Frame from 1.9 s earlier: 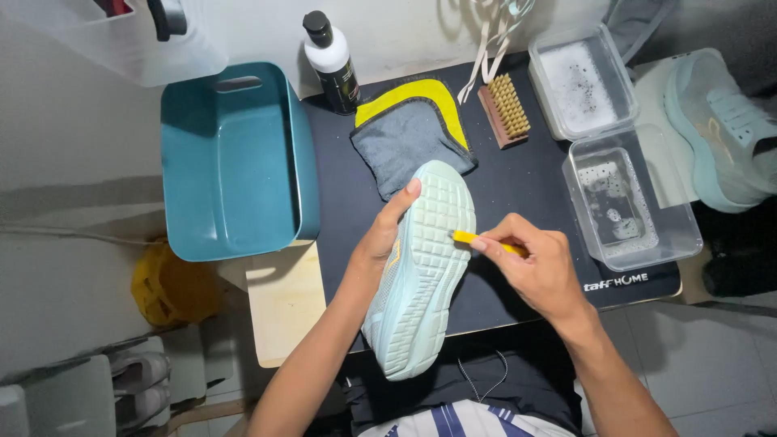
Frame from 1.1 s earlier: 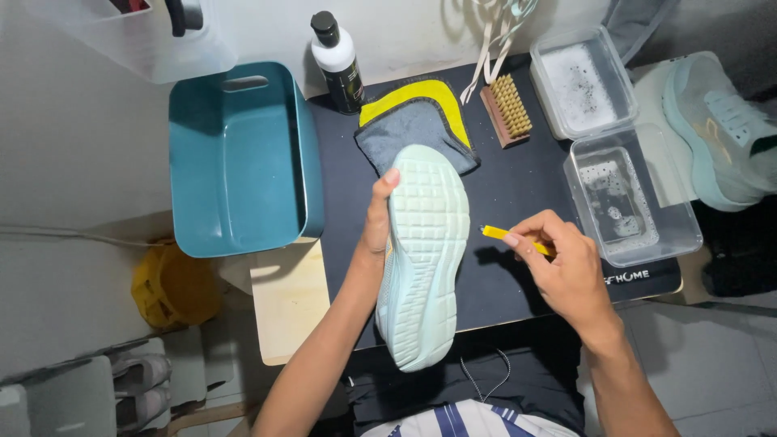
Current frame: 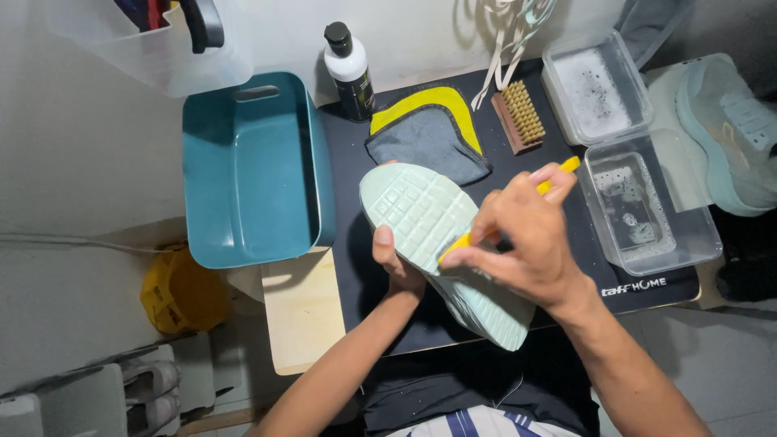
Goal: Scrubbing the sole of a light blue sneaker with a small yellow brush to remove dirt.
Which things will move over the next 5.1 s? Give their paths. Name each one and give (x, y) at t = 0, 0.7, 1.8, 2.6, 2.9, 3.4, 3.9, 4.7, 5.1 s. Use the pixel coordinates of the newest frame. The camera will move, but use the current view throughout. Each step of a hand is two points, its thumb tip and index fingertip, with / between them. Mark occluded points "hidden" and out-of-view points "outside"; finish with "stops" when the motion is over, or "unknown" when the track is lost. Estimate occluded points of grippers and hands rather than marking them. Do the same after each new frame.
light blue sneaker: (446, 252) (452, 252) (447, 256) (448, 254) (459, 255) (459, 257) (464, 256) stops
small yellow brush: (509, 211) (520, 175) (489, 201) (475, 216) (528, 172) (512, 180) (489, 198) (546, 155) (523, 178)
left hand: (389, 219)/(416, 178) (388, 225)/(420, 184) (392, 236)/(406, 172) (389, 238)/(426, 186) (394, 229)/(413, 170) (386, 236)/(427, 183) (393, 234)/(423, 170) (396, 230)/(429, 184) (407, 226)/(436, 210)
right hand: (437, 257)/(478, 245) (453, 197)/(501, 190) (411, 252)/(462, 225) (399, 281)/(450, 246) (451, 194)/(507, 181) (434, 226)/(483, 196) (410, 253)/(464, 223) (480, 169)/(532, 154) (455, 204)/(508, 186)

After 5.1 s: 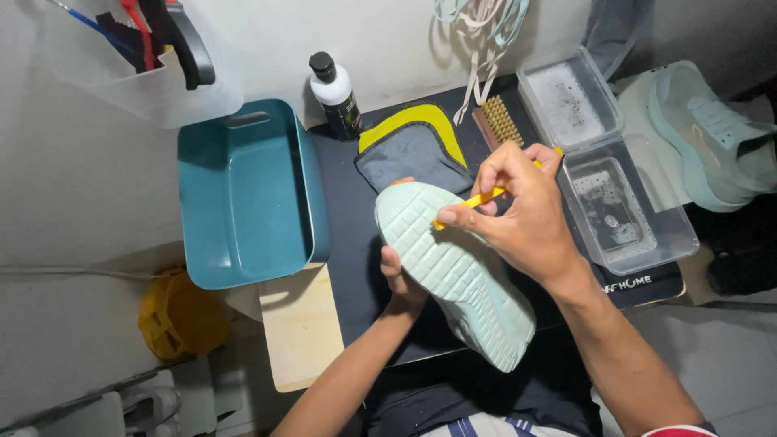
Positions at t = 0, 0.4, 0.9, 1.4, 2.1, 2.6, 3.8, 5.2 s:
light blue sneaker: (454, 272) (457, 271) (462, 273) (462, 269) (463, 271) (464, 273) (442, 301) (448, 309)
small yellow brush: (499, 189) (502, 187) (497, 204) (481, 224) (495, 178) (503, 172) (500, 189) (556, 180)
left hand: (398, 240)/(426, 223) (388, 242)/(431, 198) (396, 237)/(438, 203) (398, 228)/(430, 197) (405, 218)/(440, 190) (415, 214)/(442, 184) (433, 217)/(472, 186) (417, 237)/(494, 210)
right hand: (438, 217)/(485, 198) (443, 208)/(491, 192) (432, 231)/(484, 210) (421, 258)/(473, 232) (440, 194)/(487, 177) (454, 185)/(499, 168) (445, 206)/(488, 196) (531, 157)/(549, 167)

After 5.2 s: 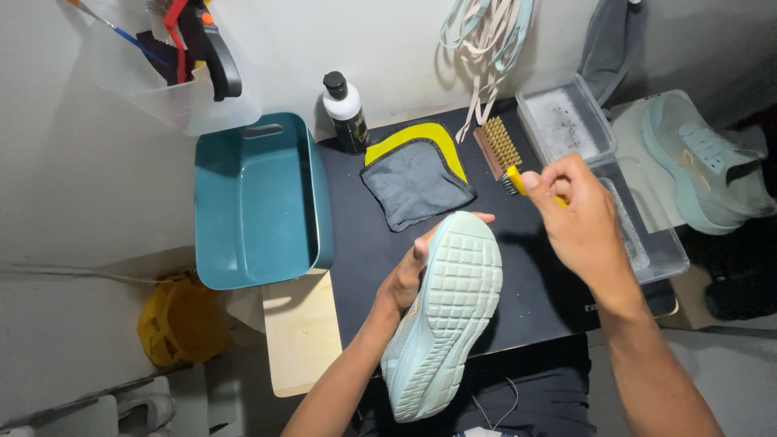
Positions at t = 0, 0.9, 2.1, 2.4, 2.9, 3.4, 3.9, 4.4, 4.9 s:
small yellow brush: (549, 197) (578, 228) (503, 238) (505, 233) (500, 251) (503, 249) (520, 217) (513, 223) (506, 212)
left hand: (416, 245)/(490, 223) (442, 249)/(494, 225) (445, 240)/(490, 216) (447, 239)/(473, 214) (436, 241)/(485, 217) (450, 246)/(491, 218) (450, 246)/(478, 211) (456, 243)/(466, 199) (425, 245)/(458, 194)
right hand: (525, 174)/(543, 185) (561, 227)/(557, 218) (481, 238)/(484, 239) (482, 231)/(484, 232) (479, 246)/(478, 249) (483, 247)/(485, 248) (506, 210)/(509, 219) (496, 213)/(501, 224) (489, 202)/(495, 213)

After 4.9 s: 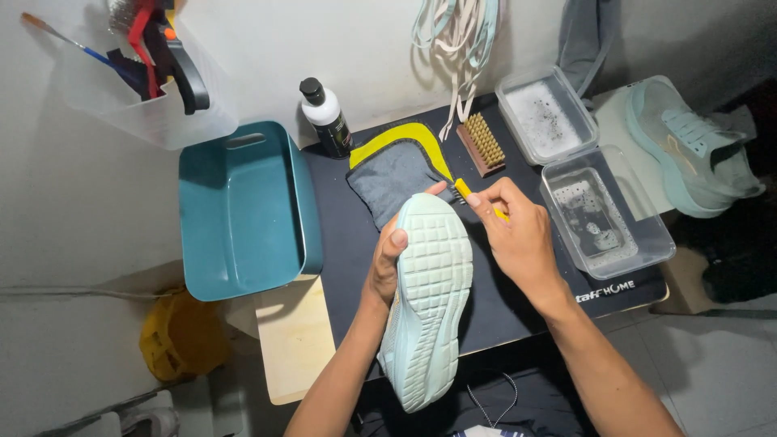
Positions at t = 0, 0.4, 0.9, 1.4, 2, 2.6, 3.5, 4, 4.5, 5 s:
light blue sneaker: (426, 301) (419, 282) (418, 274) (418, 273) (418, 270) (413, 271) (416, 280) (398, 289) (390, 283) (392, 282)
small yellow brush: (489, 206) (441, 143) (447, 147) (431, 155) (441, 144) (458, 141) (435, 160) (450, 148) stops
left hand: (408, 243)/(442, 191) (383, 210)/(407, 174) (391, 197)/(409, 173) (398, 190)/(414, 168) (390, 179)/(417, 178) (366, 184)/(408, 179) (406, 169)/(433, 180) (387, 181)/(420, 190) (379, 174)/(415, 191) (378, 182)/(402, 199)
right hand: (472, 197)/(480, 207) (412, 133)/(420, 154) (395, 167)/(425, 163) (386, 175)/(409, 169) (398, 155)/(417, 155) (409, 152)/(430, 153) (393, 172)/(418, 167) (408, 155)/(431, 157) (416, 160)/(437, 157) (410, 172)/(431, 166)

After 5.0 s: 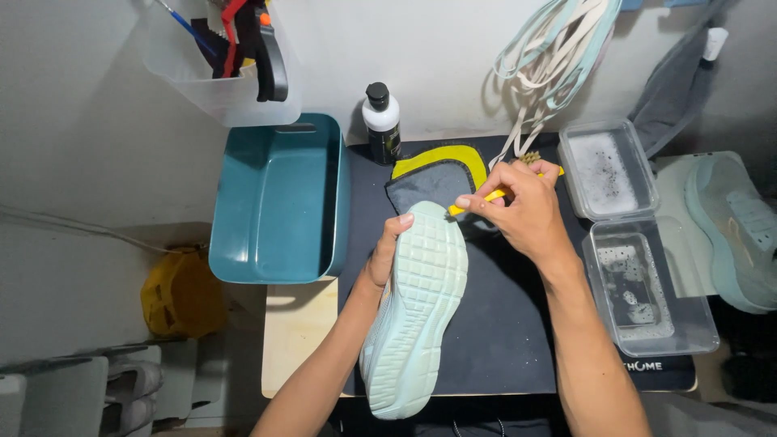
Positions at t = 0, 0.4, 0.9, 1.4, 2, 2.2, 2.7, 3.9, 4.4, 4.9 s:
light blue sneaker: (413, 310) (413, 303) (445, 290) (449, 292) (445, 283) (439, 281) (438, 280) (434, 288) (432, 292) (426, 296)
small yellow brush: (505, 191) (501, 194) (470, 204) (468, 204) (468, 201) (494, 189) (493, 190) (509, 185) (504, 189) (488, 195)
left hand: (421, 205)/(440, 227) (400, 198)/(441, 209) (408, 209)/(434, 197) (398, 217)/(418, 210) (390, 201)/(421, 191) (382, 196)/(426, 177) (376, 185)/(425, 176) (383, 216)/(404, 185) (423, 225)/(430, 185) (415, 215)/(424, 184)
right hand: (456, 202)/(479, 201) (451, 203)/(477, 202) (426, 204)/(447, 205) (423, 207)/(445, 210) (421, 203)/(443, 209) (447, 189)/(468, 197) (450, 191)/(471, 195) (465, 183)/(485, 189) (459, 189)/(481, 195) (446, 193)/(467, 197)

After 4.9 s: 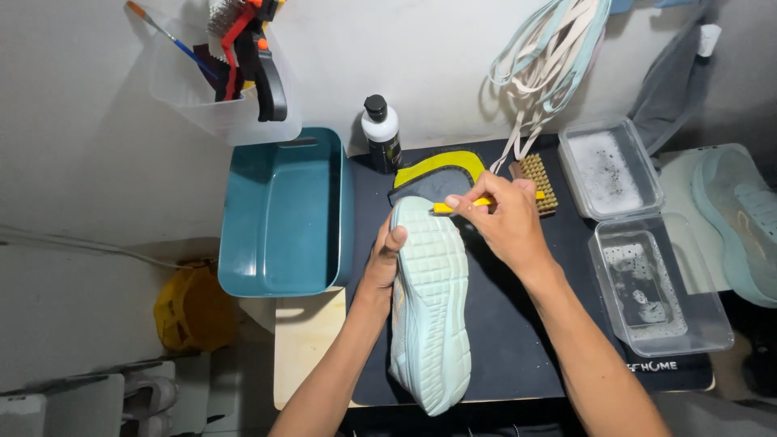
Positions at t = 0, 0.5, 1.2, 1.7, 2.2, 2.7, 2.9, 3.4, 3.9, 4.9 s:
light blue sneaker: (431, 305) (439, 312) (430, 314) (421, 313) (427, 320) (417, 321) (424, 326) (422, 329) (418, 326) (420, 338)
small yellow brush: (487, 202) (476, 209) (506, 205) (502, 199) (506, 207) (509, 201) (490, 212) (489, 213) (488, 213) (484, 229)
left hand: (416, 225)/(424, 193) (445, 234)/(454, 206) (419, 231)/(439, 206) (430, 234)/(449, 216) (427, 234)/(451, 218) (424, 247)/(457, 224) (435, 253)/(464, 236) (436, 258)/(460, 242) (432, 257)/(457, 241) (438, 273)/(465, 257)
right hand: (445, 201)/(466, 204) (440, 204)/(458, 211) (466, 200)/(486, 210) (471, 195)/(487, 202) (466, 207)/(487, 216) (477, 200)/(495, 207) (452, 212)/(473, 216) (455, 215)/(473, 219) (454, 211)/(475, 220) (461, 221)/(487, 231)

